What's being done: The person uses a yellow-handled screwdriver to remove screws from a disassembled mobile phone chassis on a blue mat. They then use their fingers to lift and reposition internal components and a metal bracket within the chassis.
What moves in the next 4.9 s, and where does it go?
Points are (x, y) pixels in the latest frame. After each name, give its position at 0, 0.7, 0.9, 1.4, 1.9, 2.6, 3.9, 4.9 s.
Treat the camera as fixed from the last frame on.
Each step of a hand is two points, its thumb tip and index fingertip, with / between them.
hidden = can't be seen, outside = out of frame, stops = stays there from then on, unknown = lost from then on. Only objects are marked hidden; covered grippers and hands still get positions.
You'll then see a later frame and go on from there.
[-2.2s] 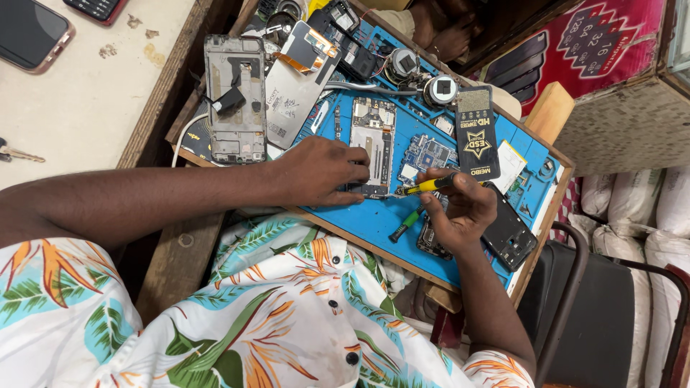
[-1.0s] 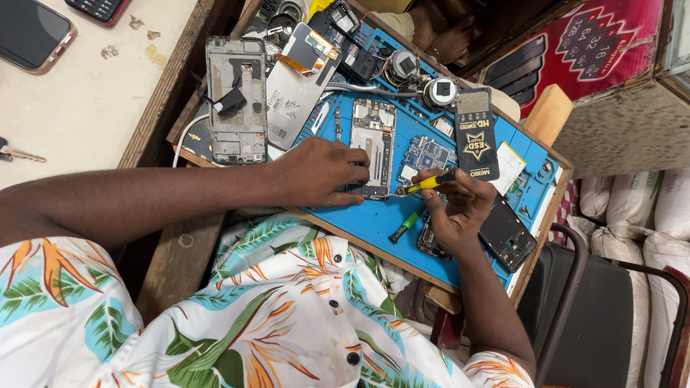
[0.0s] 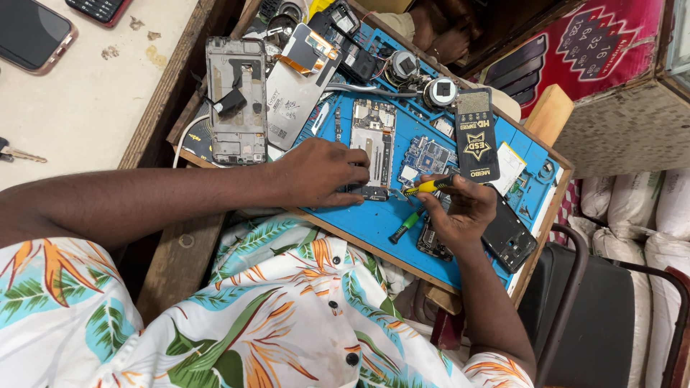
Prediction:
yellow-handled screwdriver: (428, 186) (430, 189) (429, 191) (421, 196) (423, 198) (424, 193) (445, 139) (434, 143)
left hand: (358, 203)/(356, 181) (359, 204)/(356, 182) (358, 205)/(356, 183) (360, 208)/(358, 184) (359, 211)/(355, 188) (357, 212)/(355, 189) (353, 221)/(355, 201) (349, 223)/(354, 203)
right hand: (423, 199)/(456, 180) (417, 199)/(463, 185) (412, 201)/(460, 190) (418, 207)/(445, 195) (410, 207)/(441, 193) (419, 204)/(450, 184) (441, 150)/(481, 137) (429, 151)/(464, 140)

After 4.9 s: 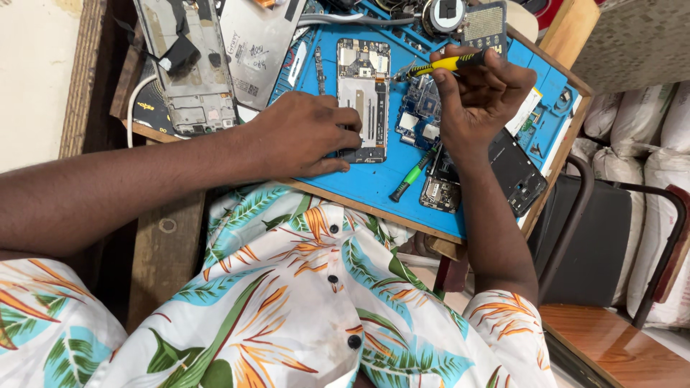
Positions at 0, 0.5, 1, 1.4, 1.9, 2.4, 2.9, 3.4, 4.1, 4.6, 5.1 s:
yellow-handled screwdriver: (446, 64) (443, 65) (443, 67) (443, 68) (445, 66) (443, 69) (441, 68) (429, 64) (481, 58) (437, 74) (444, 69)
open phone chassis with circuit board: (363, 100) (363, 100) (363, 100) (363, 100) (363, 100) (363, 100) (363, 100) (363, 100) (363, 100) (369, 100) (378, 99)
right hand: (440, 75)/(488, 59) (440, 75)/(484, 61) (440, 77)/(485, 63) (439, 79)/(484, 64) (440, 75)/(486, 59) (438, 80)/(483, 66) (434, 81)/(480, 65) (423, 75)/(460, 55) (472, 67)/(522, 56) (424, 86)/(461, 66) (430, 83)/(474, 60)

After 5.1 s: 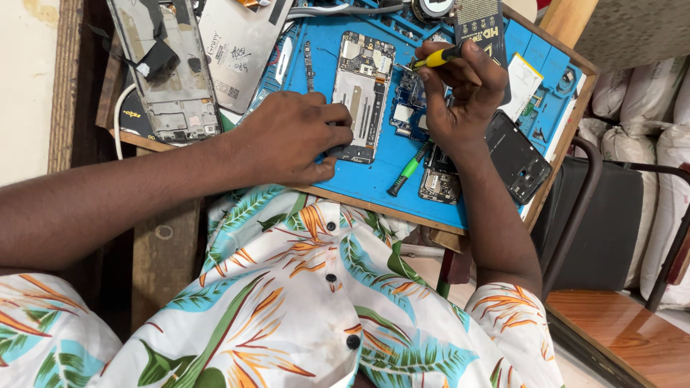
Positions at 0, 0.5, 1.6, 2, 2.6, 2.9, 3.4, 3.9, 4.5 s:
yellow-handled screwdriver: (436, 58) (441, 57) (406, 52) stops
open phone chassis with circuit board: (361, 97) (361, 96) (353, 87) (351, 84) stops
left hand: (329, 163)/(337, 140) (330, 165)/(337, 140) (319, 152)/(318, 124) (319, 136)/(312, 108) (321, 132)/(312, 101) (321, 133)/(311, 104) (321, 131)/(312, 102) (318, 132)/(307, 104) (313, 135)/(310, 105)
right hand: (424, 72)/(467, 47) (429, 71)/(475, 44) (408, 87)/(419, 75) (373, 138)/(378, 125) (383, 139)/(386, 129) (376, 140)/(380, 130) (386, 137)/(386, 126) stops

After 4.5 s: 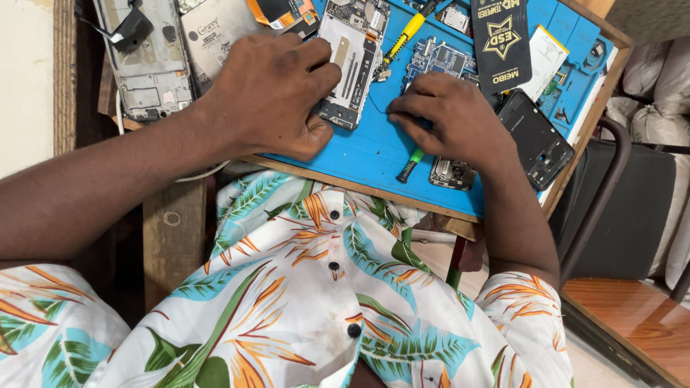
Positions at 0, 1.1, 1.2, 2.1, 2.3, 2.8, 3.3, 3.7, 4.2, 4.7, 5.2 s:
left hand: (315, 118)/(312, 87) (353, 180)/(362, 152) (358, 182)/(359, 167) (368, 148)/(362, 113) (374, 194)/(376, 166) (371, 126)/(365, 127) (372, 138)/(367, 130) (363, 148)/(359, 125) (354, 145)/(350, 125) stops
right hand: (395, 119)/(394, 109) (442, 145)/(444, 143) (443, 132)/(442, 131) (443, 162)/(445, 157) (433, 173)/(433, 166) (438, 74)/(428, 82) (418, 65)/(409, 69) (399, 34)/(398, 40) (388, 42)/(388, 24) (391, 35)/(390, 30) (389, 36)/(391, 31)

